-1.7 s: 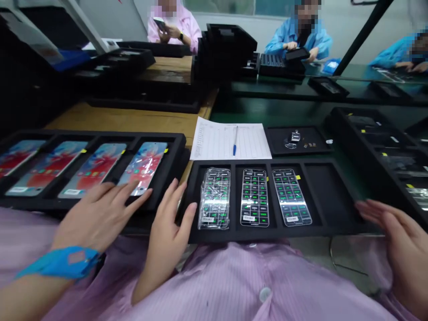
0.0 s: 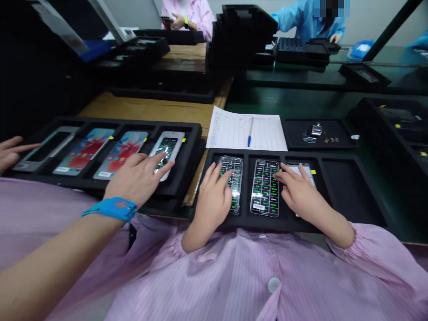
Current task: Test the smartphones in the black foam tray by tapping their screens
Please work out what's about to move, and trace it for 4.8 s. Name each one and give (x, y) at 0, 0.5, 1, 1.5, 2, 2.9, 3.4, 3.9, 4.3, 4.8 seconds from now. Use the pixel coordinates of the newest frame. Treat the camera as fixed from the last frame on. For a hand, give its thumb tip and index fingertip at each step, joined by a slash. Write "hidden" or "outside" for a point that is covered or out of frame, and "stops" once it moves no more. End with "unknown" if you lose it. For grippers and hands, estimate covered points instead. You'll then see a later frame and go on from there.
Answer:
left hand: (160, 172)/(175, 168) (224, 180)/(227, 166) (223, 175)/(226, 163) (218, 174)/(222, 162) (213, 169)/(218, 158) (215, 184)/(223, 170) (219, 186)/(224, 173) (218, 186)/(225, 173) (223, 195)/(230, 181) (219, 206)/(226, 188)
right hand: (285, 188)/(271, 178) (311, 178)/(300, 170) (327, 144)/(316, 133) (325, 129)/(314, 126) (327, 156)/(308, 143) (312, 185)/(304, 171) (316, 190)/(303, 183) (321, 206)/(308, 197) (322, 199)/(312, 188) (288, 184)/(277, 173)

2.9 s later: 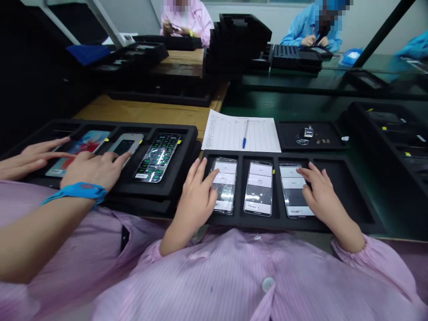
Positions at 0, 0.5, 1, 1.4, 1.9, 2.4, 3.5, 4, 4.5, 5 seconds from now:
left hand: (210, 185)/(218, 171) (213, 187)/(220, 175) (213, 187)/(220, 174) (217, 196)/(225, 182) (213, 207)/(221, 189) (212, 206)/(220, 188) (212, 191)/(216, 178) (224, 189)/(230, 178) (223, 182)/(228, 169) unknown
right hand: (305, 185)/(297, 172) (308, 190)/(297, 183) (313, 206)/(301, 197) (314, 199)/(305, 188) (282, 184)/(271, 174) (279, 199)/(265, 184) (298, 189)/(287, 177) (282, 191)/(271, 182) (289, 185)/(277, 177) (298, 163)/(294, 165)

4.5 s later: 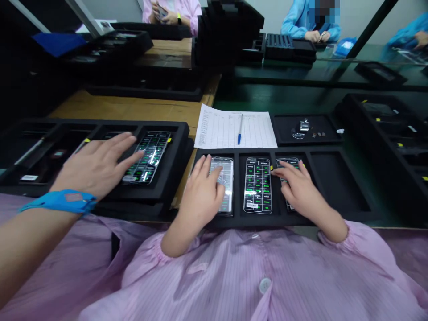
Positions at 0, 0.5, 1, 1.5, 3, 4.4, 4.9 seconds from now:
smartphone in plastic wrap: (221, 185) (221, 185) (221, 185) (218, 185) (220, 188) (220, 189) (202, 190)
smartphone with yellow tab: (292, 181) (292, 181) (301, 184) (305, 184) (299, 181) hidden hidden
right hand: (286, 180)/(274, 173) (295, 158)/(290, 159) (305, 173)/(296, 156) (311, 160)/(300, 151) (307, 183)/(299, 177) unknown

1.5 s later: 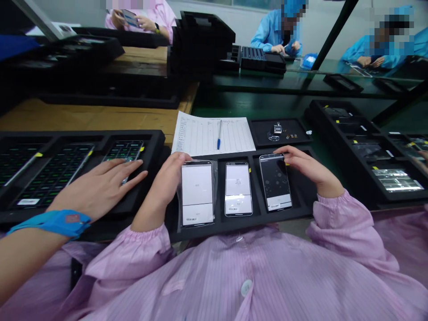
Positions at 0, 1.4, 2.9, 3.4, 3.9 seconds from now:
smartphone in plastic wrap: (197, 193) (199, 195) (198, 196) (175, 197) (60, 304)
smartphone with yellow tab: (276, 182) (272, 180) hidden hidden (287, 174)
left hand: (129, 184)/(143, 177) (195, 164)/(196, 166) (203, 188)/(200, 170) (181, 195)/(168, 172) (117, 182)/(124, 180)
right hand: (284, 161)/(275, 153) (282, 182)/(275, 177) unknown

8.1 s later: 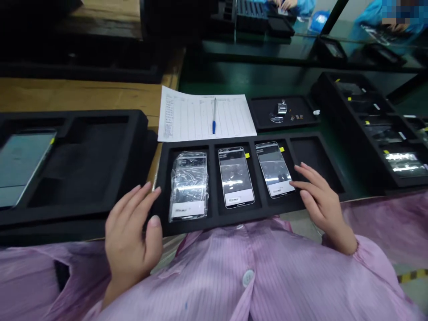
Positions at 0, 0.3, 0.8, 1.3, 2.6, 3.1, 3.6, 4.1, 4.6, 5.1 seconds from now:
smartphone in plastic wrap: (189, 185) (189, 185) (189, 185) (189, 185) (183, 178) (175, 191) (186, 194) stops
smartphone with yellow tab: (236, 176) (236, 176) (236, 176) (236, 176) (236, 176) (236, 176) (236, 176) (242, 182) (225, 147) (220, 148)
small metal test plug: (302, 117) (302, 117) (292, 114) (254, 178) (231, 210) hidden hidden hidden hidden hidden
small metal test plug: (298, 117) (298, 117) (298, 117) (298, 117) (298, 117) (295, 115) (292, 114) (263, 180) (261, 185) (262, 180)
left hand: (157, 218)/(157, 188) (188, 157)/(190, 152) (181, 147)/(187, 163) (189, 148)/(188, 155) (192, 173)/(180, 157) (184, 176)/(173, 159) (222, 163)/(222, 157) (237, 155)/(234, 152) (210, 141)/(203, 142) (211, 143)/(201, 124)
right hand: (301, 193)/(289, 186) (303, 121)/(297, 120) (289, 111)/(292, 116) (261, 177)/(255, 171) (230, 213)/(239, 212) (287, 126)/(289, 128) (290, 110)/(295, 113) (270, 181)/(265, 172) (265, 196)/(272, 198) (265, 190)/(274, 196)

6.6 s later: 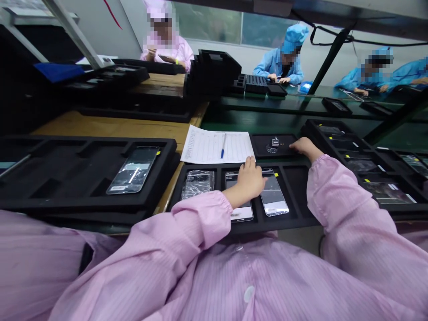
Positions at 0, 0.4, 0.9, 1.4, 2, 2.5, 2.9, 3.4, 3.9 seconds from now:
smartphone with yellow tab: (273, 193) (273, 193) (280, 191) (261, 157) (256, 147) (262, 160) (269, 170) (282, 196) (276, 196)
small metal test plug: (290, 146) (290, 172) (293, 183) (283, 186) (279, 187) hidden hidden hidden hidden
left hand: (266, 181)/(260, 172) (271, 174)/(264, 177) (277, 187)/(271, 178) (249, 156)/(244, 153) (252, 152)/(237, 141) (256, 160)/(243, 151) (264, 169)/(253, 159) (274, 189)/(271, 183) (251, 172)/(250, 156)
right hand: (286, 141)/(290, 146) (292, 172)/(291, 169) (297, 184)/(295, 179) (284, 188)/(284, 189) (278, 190)/(280, 195) (278, 194)/(277, 194) (281, 203)/(281, 202) (301, 223)/(303, 237) (267, 236)/(272, 207)

